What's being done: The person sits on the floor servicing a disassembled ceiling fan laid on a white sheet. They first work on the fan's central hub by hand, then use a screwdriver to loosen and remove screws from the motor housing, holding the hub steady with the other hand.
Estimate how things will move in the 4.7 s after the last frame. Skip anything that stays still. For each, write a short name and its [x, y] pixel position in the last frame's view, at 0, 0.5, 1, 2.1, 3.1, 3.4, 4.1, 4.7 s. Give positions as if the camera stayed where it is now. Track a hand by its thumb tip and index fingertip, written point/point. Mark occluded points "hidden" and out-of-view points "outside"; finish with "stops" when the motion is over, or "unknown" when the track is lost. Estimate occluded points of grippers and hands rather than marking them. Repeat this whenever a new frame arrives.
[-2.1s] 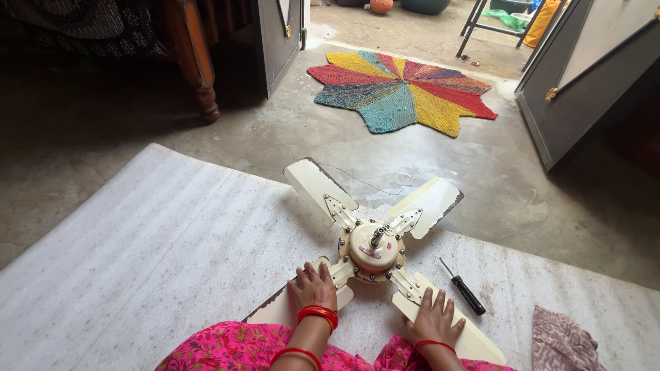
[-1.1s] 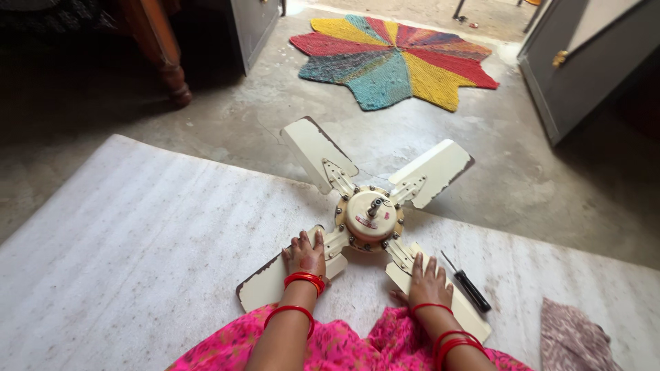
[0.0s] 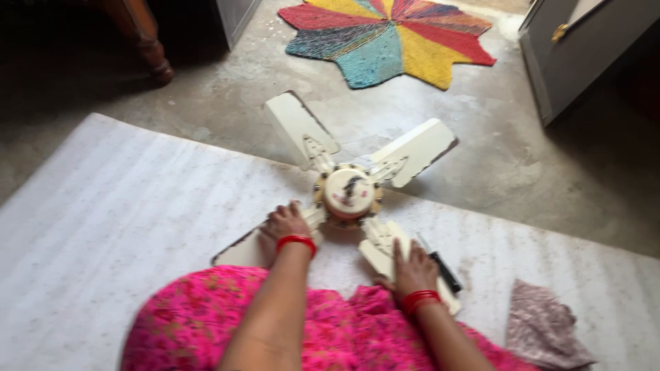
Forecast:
cream four-blade ceiling fan: [349, 193] [368, 198] [359, 196] [348, 197] [366, 207] stops
left hand: [300, 224]/[289, 199] [316, 229]/[312, 204] [305, 226]/[303, 198] [326, 244]/[297, 195] [372, 204]/[362, 201] [370, 208]/[360, 204] stops
right hand: [376, 280]/[399, 237] [382, 263]/[425, 230] [371, 259]/[415, 228] [364, 251]/[395, 220] [384, 194]/[380, 199] [380, 195]/[375, 198] stops

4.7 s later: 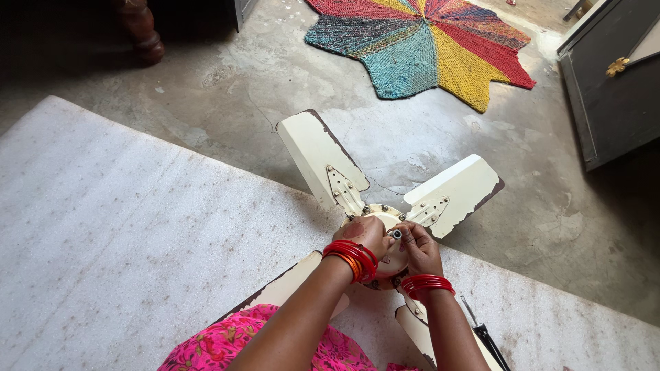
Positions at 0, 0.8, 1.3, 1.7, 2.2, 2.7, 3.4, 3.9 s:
left hand: [394, 245]/[380, 246] [393, 246]/[380, 241] [392, 249]/[379, 240] [390, 242]/[380, 241] [385, 242]/[383, 242] [382, 242]/[377, 236] [391, 245]/[377, 240] [384, 233]/[376, 236]

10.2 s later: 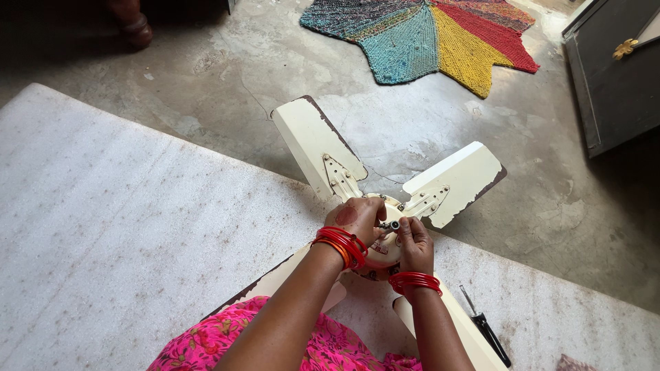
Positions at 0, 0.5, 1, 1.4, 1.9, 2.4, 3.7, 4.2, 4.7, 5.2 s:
left hand: [385, 235]/[379, 221] [387, 225]/[374, 230] [388, 231]/[381, 225] [388, 233]/[380, 224] [387, 235]/[377, 225] [386, 233]/[379, 223] [389, 228]/[374, 231] [386, 217]/[374, 221] [386, 220]/[373, 223] [386, 226]/[378, 226]

